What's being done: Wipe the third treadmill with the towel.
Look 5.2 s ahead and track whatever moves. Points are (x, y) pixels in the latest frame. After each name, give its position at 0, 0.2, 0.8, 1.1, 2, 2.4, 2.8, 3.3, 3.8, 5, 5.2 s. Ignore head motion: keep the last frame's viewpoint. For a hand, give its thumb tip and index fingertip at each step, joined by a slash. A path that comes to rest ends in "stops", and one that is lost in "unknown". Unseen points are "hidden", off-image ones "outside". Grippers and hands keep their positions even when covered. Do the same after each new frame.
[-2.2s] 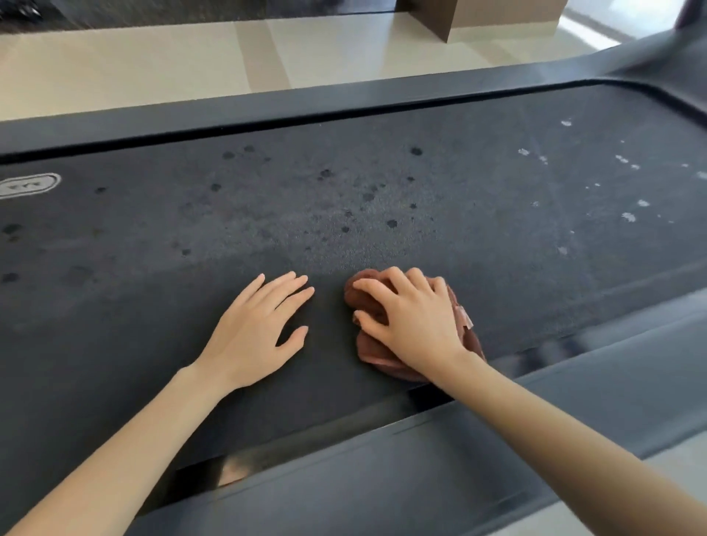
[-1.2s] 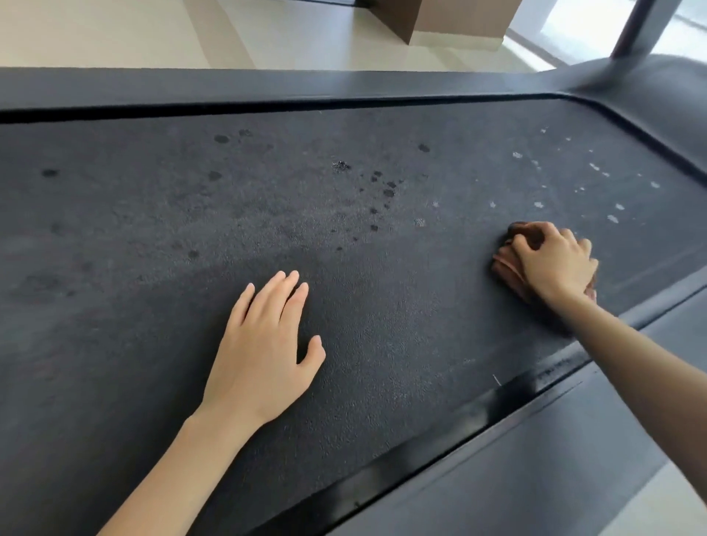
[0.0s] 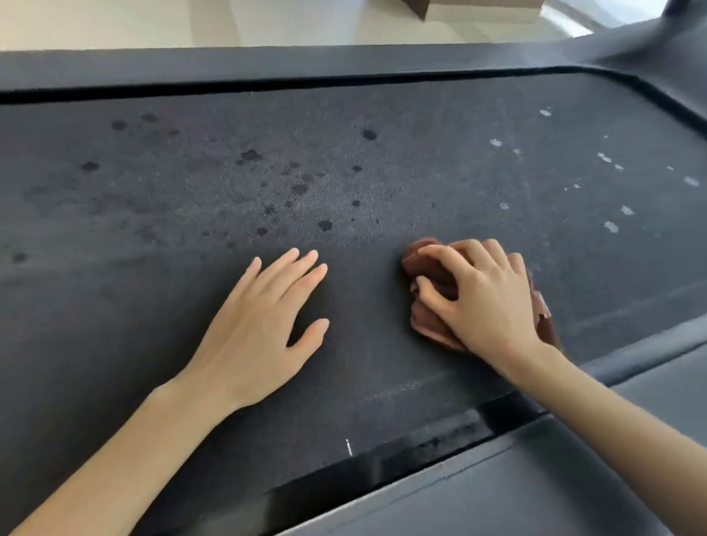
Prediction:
brown towel: (473, 298) (504, 289) (508, 332) (676, 277) (620, 289) (619, 301) (670, 268) outside (689, 243) outside outside
left hand: (327, 316)/(327, 263) (382, 325)/(383, 276) (408, 286)/(419, 251) (473, 297)/(483, 256) (496, 287)/(496, 245) (493, 289)/(492, 252) (566, 256)/(547, 215) (581, 269)/(559, 243) (559, 268)/(546, 237) (649, 258)/(630, 222) (704, 249)/(690, 211)
right hand: (423, 273)/(427, 255) (459, 268)/(456, 245) (457, 318)/(455, 296) (646, 242)/(651, 229) (585, 252)/(597, 239) (580, 270)/(580, 251) (623, 242)/(627, 229) (690, 209)/(694, 202) (651, 224)/(642, 208) (701, 244)/(700, 229) outside

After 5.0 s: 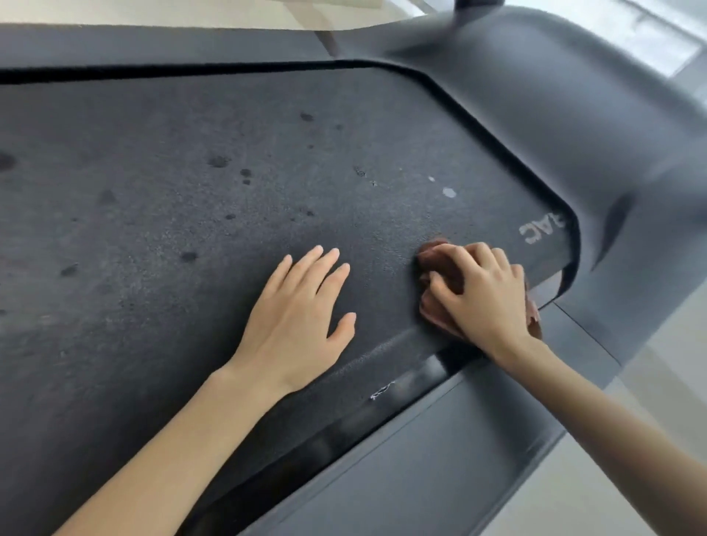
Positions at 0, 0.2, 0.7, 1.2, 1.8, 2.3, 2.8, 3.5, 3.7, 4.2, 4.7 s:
brown towel: (473, 292) (491, 281) (515, 261) (488, 208) (458, 192) (493, 199) (342, 222) outside outside outside outside
left hand: (352, 309)/(345, 261) (427, 283)/(423, 235) (435, 280)/(425, 245) (433, 281)/(424, 245) (350, 293)/(343, 253) (278, 321)/(289, 281) (196, 364)/(207, 314) outside outside unknown
right hand: (433, 272)/(437, 253) (464, 266)/(461, 243) (478, 243)/(478, 226) (459, 184)/(473, 176) (435, 166)/(450, 161) (465, 175)/(475, 167) (288, 209)/(298, 193) outside outside outside unknown

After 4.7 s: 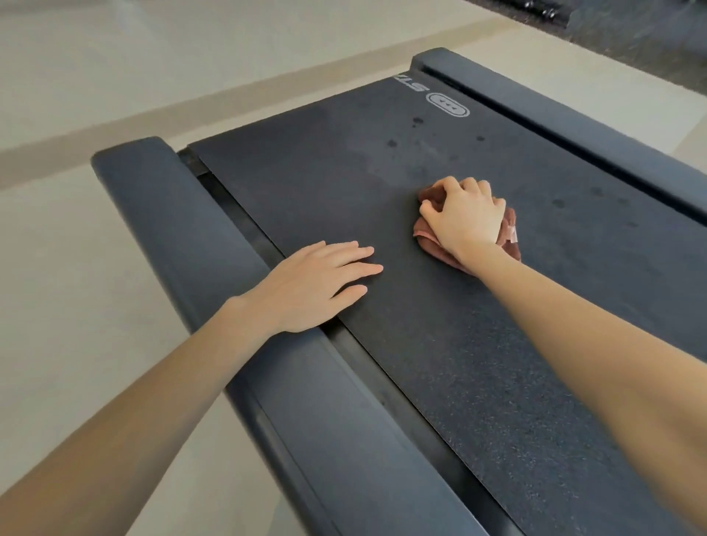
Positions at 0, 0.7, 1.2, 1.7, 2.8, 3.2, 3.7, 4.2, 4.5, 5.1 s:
brown towel: (464, 227) (353, 313) hidden hidden hidden hidden hidden hidden outside outside
left hand: (363, 283)/(381, 260) (222, 273)/(244, 257) unknown
right hand: (428, 199)/(440, 190) (297, 288)/(312, 273) unknown

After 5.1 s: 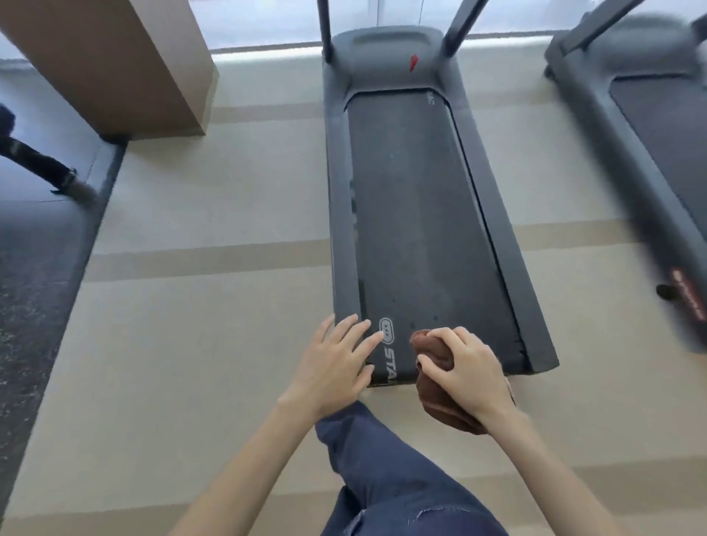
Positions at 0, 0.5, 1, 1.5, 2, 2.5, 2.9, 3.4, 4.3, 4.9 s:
brown towel: (457, 381) (422, 293) (373, 280) (380, 320) (414, 346) (375, 350) (436, 347) (384, 329) (411, 328) (405, 301)
left hand: (369, 368)/(376, 338) (355, 258)/(375, 240) (342, 204)/(364, 199) (362, 279)/(377, 279) (386, 317)/(400, 317) (385, 317)/(398, 317) (385, 317)/(398, 317) (386, 293)/(400, 288) (382, 285)/(395, 284) (381, 284)/(394, 284)
right hand: (422, 358)/(427, 344) (401, 268)/(413, 262) (369, 250)/(385, 252) (382, 303)/(393, 304) (417, 330)/(424, 332) (376, 335)/(383, 336) (441, 329)/(448, 332) (385, 314)/(391, 315) (409, 314)/(417, 314) (401, 285)/(407, 286)

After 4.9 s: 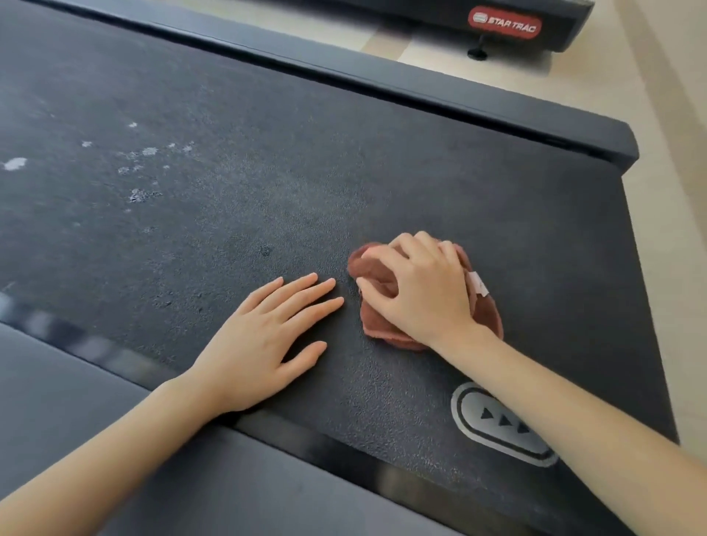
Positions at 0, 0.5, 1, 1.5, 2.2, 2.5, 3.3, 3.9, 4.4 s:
brown towel: (421, 296) (429, 265) (465, 394) (384, 397) (366, 222) (339, 254) (282, 244) (219, 268) (237, 177)
left hand: (324, 343)/(342, 300) (315, 328)/(325, 290) (305, 333)/(322, 292) (258, 349)/(286, 314) (219, 347)/(246, 300) (195, 336)/(229, 306) (94, 297)/(146, 261) (87, 287)/(136, 265) (38, 269)/(89, 245)
right hand: (363, 278)/(370, 265) (380, 235)/(386, 223) (399, 381)/(401, 355) (308, 389)/(319, 366) (320, 193)/(333, 185) (296, 223)/(312, 211) (242, 212)/(258, 206) (159, 276)/(191, 237) (191, 147)/(215, 142)

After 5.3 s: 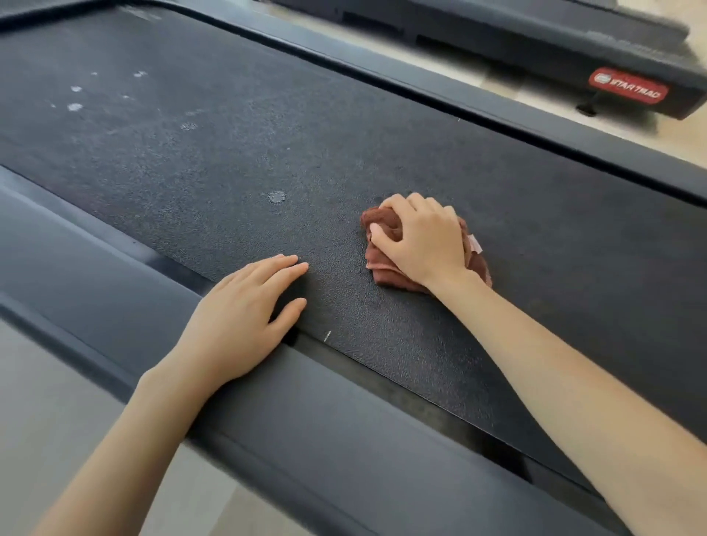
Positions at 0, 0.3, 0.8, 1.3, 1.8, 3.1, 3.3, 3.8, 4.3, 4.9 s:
brown towel: (421, 249) (473, 376) (373, 222) (429, 360) (398, 244) (438, 196) (341, 186) (357, 194) (339, 309) (220, 198)
left hand: (302, 300)/(309, 265) (281, 314)/(284, 283) (286, 312)/(285, 282) (275, 310)/(279, 279) (305, 299)/(306, 259) (307, 274)/(313, 247) (300, 277)/(312, 245) (152, 231)/(172, 208) (116, 232)/(165, 203) outside/(32, 185)
right hand: (373, 224)/(385, 212) (410, 368)/(412, 335) (329, 198)/(344, 190) (373, 347)/(376, 325) (350, 222)/(361, 209) (403, 169)/(413, 164) (300, 163)/(311, 153) (317, 164)/(331, 159) (310, 289)/(322, 274) (170, 174)/(192, 168)

